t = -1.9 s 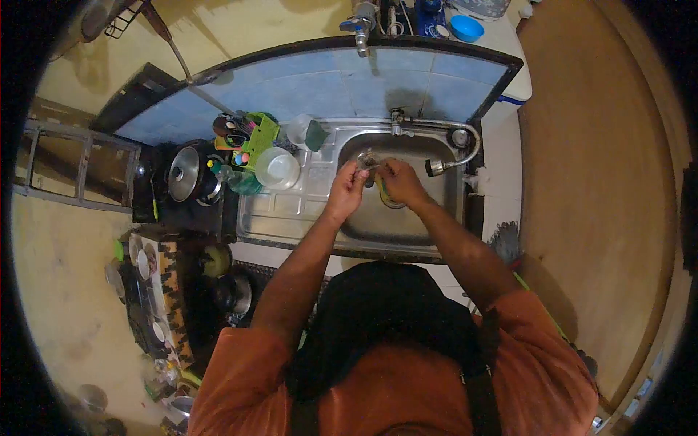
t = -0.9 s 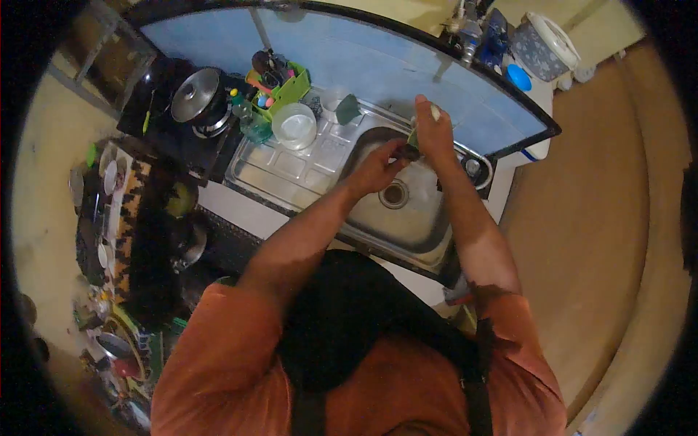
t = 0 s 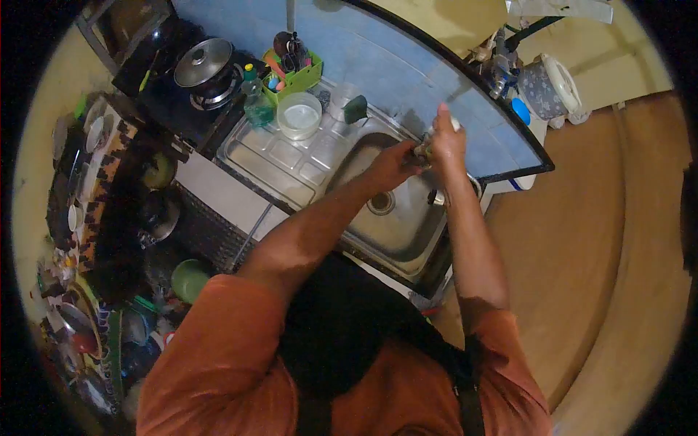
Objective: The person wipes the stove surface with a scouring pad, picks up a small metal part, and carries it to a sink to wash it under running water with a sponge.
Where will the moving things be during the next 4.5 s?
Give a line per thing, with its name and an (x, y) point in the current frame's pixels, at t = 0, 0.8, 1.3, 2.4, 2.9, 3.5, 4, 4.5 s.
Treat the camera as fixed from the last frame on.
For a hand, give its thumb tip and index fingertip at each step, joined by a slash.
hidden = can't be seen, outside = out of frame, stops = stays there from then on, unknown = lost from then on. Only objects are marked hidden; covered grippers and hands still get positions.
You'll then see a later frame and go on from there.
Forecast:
small metal burner tube: (421, 153) (414, 159) (406, 159) (405, 166) (407, 155) (391, 171) (379, 182) (373, 192)
yellow and green sponge: (432, 136) (425, 163) (425, 172) (420, 180) (436, 208) (427, 242) (423, 237) (418, 234)
left hand: (421, 169)/(420, 148) (419, 166)/(422, 152) (409, 167)/(412, 153) (401, 169)/(409, 158) (400, 163)/(405, 150) (352, 193)/(354, 191) (371, 186)/(381, 183) (362, 192)/(365, 185)
right hand: (445, 104)/(436, 121) (436, 175)/(430, 158) (432, 177)/(426, 160) (422, 190)/(425, 173) (434, 216)/(439, 195) (425, 249)/(429, 230) (420, 244)/(425, 226) (415, 240)/(420, 224)

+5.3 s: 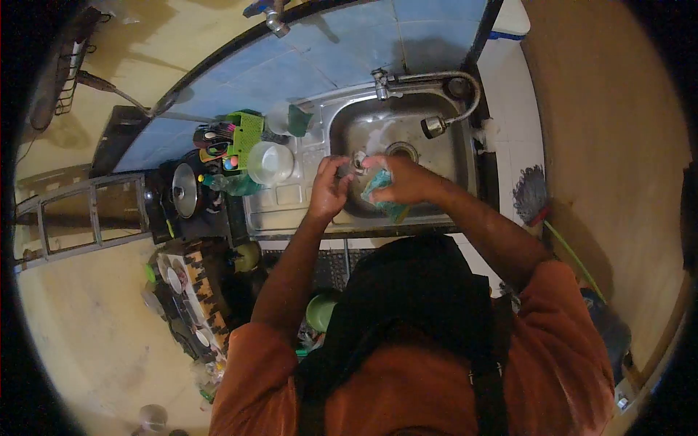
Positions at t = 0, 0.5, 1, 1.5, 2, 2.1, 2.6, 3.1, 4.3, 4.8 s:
small metal burner tube: (354, 165) (362, 159) (362, 148) (370, 152) (365, 153) (365, 154) (364, 165) (357, 161) (354, 195) (345, 182)
yellow and green sponge: (383, 194) (374, 200) (371, 194) (374, 194) (385, 194) (389, 196) (386, 187) (399, 201) (275, 159) (264, 161)
left hand: (349, 174)/(347, 159) (345, 159)/(350, 145) (338, 148)/(351, 132) (348, 151)/(361, 134) (350, 154)/(360, 138) (350, 156)/(359, 139) (352, 171)/(358, 161) (345, 163)/(350, 149) (350, 201)/(345, 194) (340, 188)/(336, 181)
right hand: (375, 193)/(367, 160) (366, 191)/(363, 163) (368, 185)/(361, 156) (370, 188)/(365, 156) (384, 189)/(380, 158) (385, 195)/(381, 159) (393, 203)/(376, 162) (392, 207)/(384, 169) (262, 166)/(254, 127) (251, 103)/(229, 67)

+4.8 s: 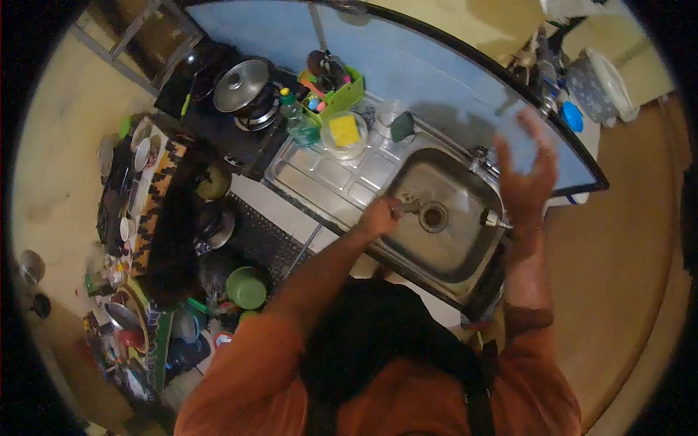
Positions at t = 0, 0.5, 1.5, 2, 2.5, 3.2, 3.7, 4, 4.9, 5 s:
small metal burner tube: (407, 208) (422, 197) (456, 188) (460, 189) (461, 177) (468, 178) (464, 182) (463, 169) (461, 190) (463, 181)
left hand: (400, 210)/(399, 201) (420, 203)/(419, 193) (450, 187)/(456, 175) (456, 189)/(464, 178) (460, 181)/(462, 166) (478, 178)/(472, 172) (475, 174)/(465, 171) (471, 171)/(459, 166) (472, 179)/(465, 177) (474, 176)/(466, 174)
right hand: (499, 131)/(523, 103) (526, 92)/(545, 55) (476, 179)/(461, 180) (476, 186)/(455, 181) (479, 174)/(467, 173) (476, 183)/(463, 179) (478, 182)/(465, 180) (475, 180)/(462, 178) (482, 188)/(462, 184) (481, 188)/(461, 185)

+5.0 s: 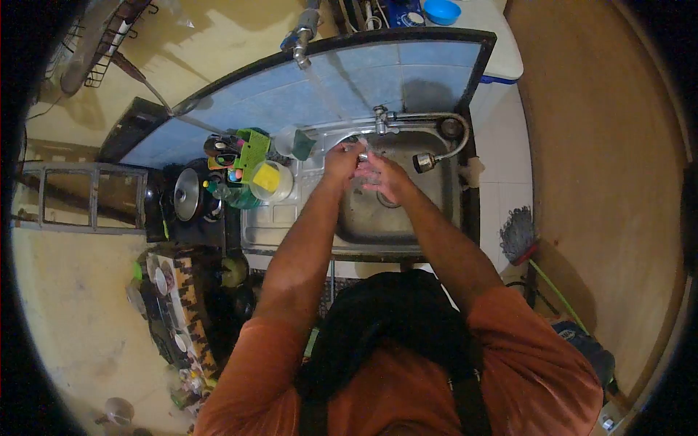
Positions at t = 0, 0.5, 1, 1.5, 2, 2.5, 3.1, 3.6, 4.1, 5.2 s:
small metal burner tube: (359, 153) (371, 162) (362, 152) (365, 153) (372, 149) (360, 152) (362, 149) (355, 148) (365, 150) (370, 148)
left hand: (363, 141)/(361, 144) (368, 138)/(365, 151) (354, 150)/(357, 146) (367, 163)/(364, 153) (380, 155)/(384, 148) (367, 165)/(366, 158) (363, 152)/(357, 138) (363, 151)/(353, 135) (368, 155)/(362, 141) (351, 139)/(357, 144)
right hand: (373, 147)/(362, 156) (378, 142)/(366, 150) (358, 153)/(365, 144) (358, 154)/(370, 154) (366, 155)/(376, 147) (362, 165)/(370, 156) (360, 160)/(365, 148) (368, 141)/(366, 141) (376, 149)/(378, 146) (380, 144)/(381, 144)

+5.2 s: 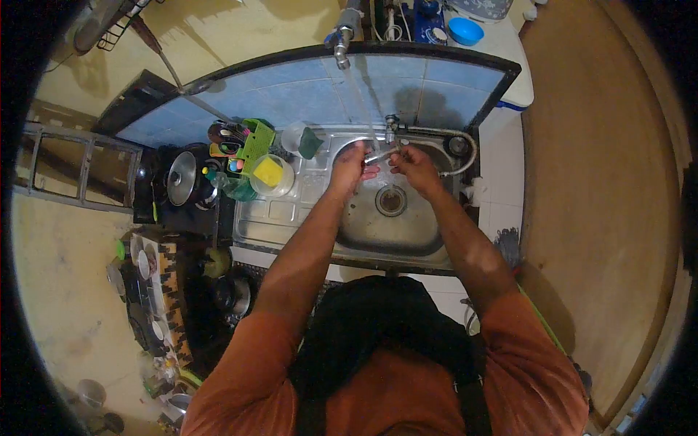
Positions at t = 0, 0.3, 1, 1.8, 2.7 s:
small metal burner tube: (382, 156) (387, 156) (361, 157) (373, 148) hidden
left hand: (364, 145)/(369, 150) (374, 149)/(383, 150) (373, 164)/(376, 156) (385, 152)/(383, 142) (387, 161)/(389, 148)
right hand: (392, 153)/(392, 154) (393, 154)/(390, 154) (362, 163)/(372, 162) (377, 147)/(384, 138) (359, 146)/(378, 151)

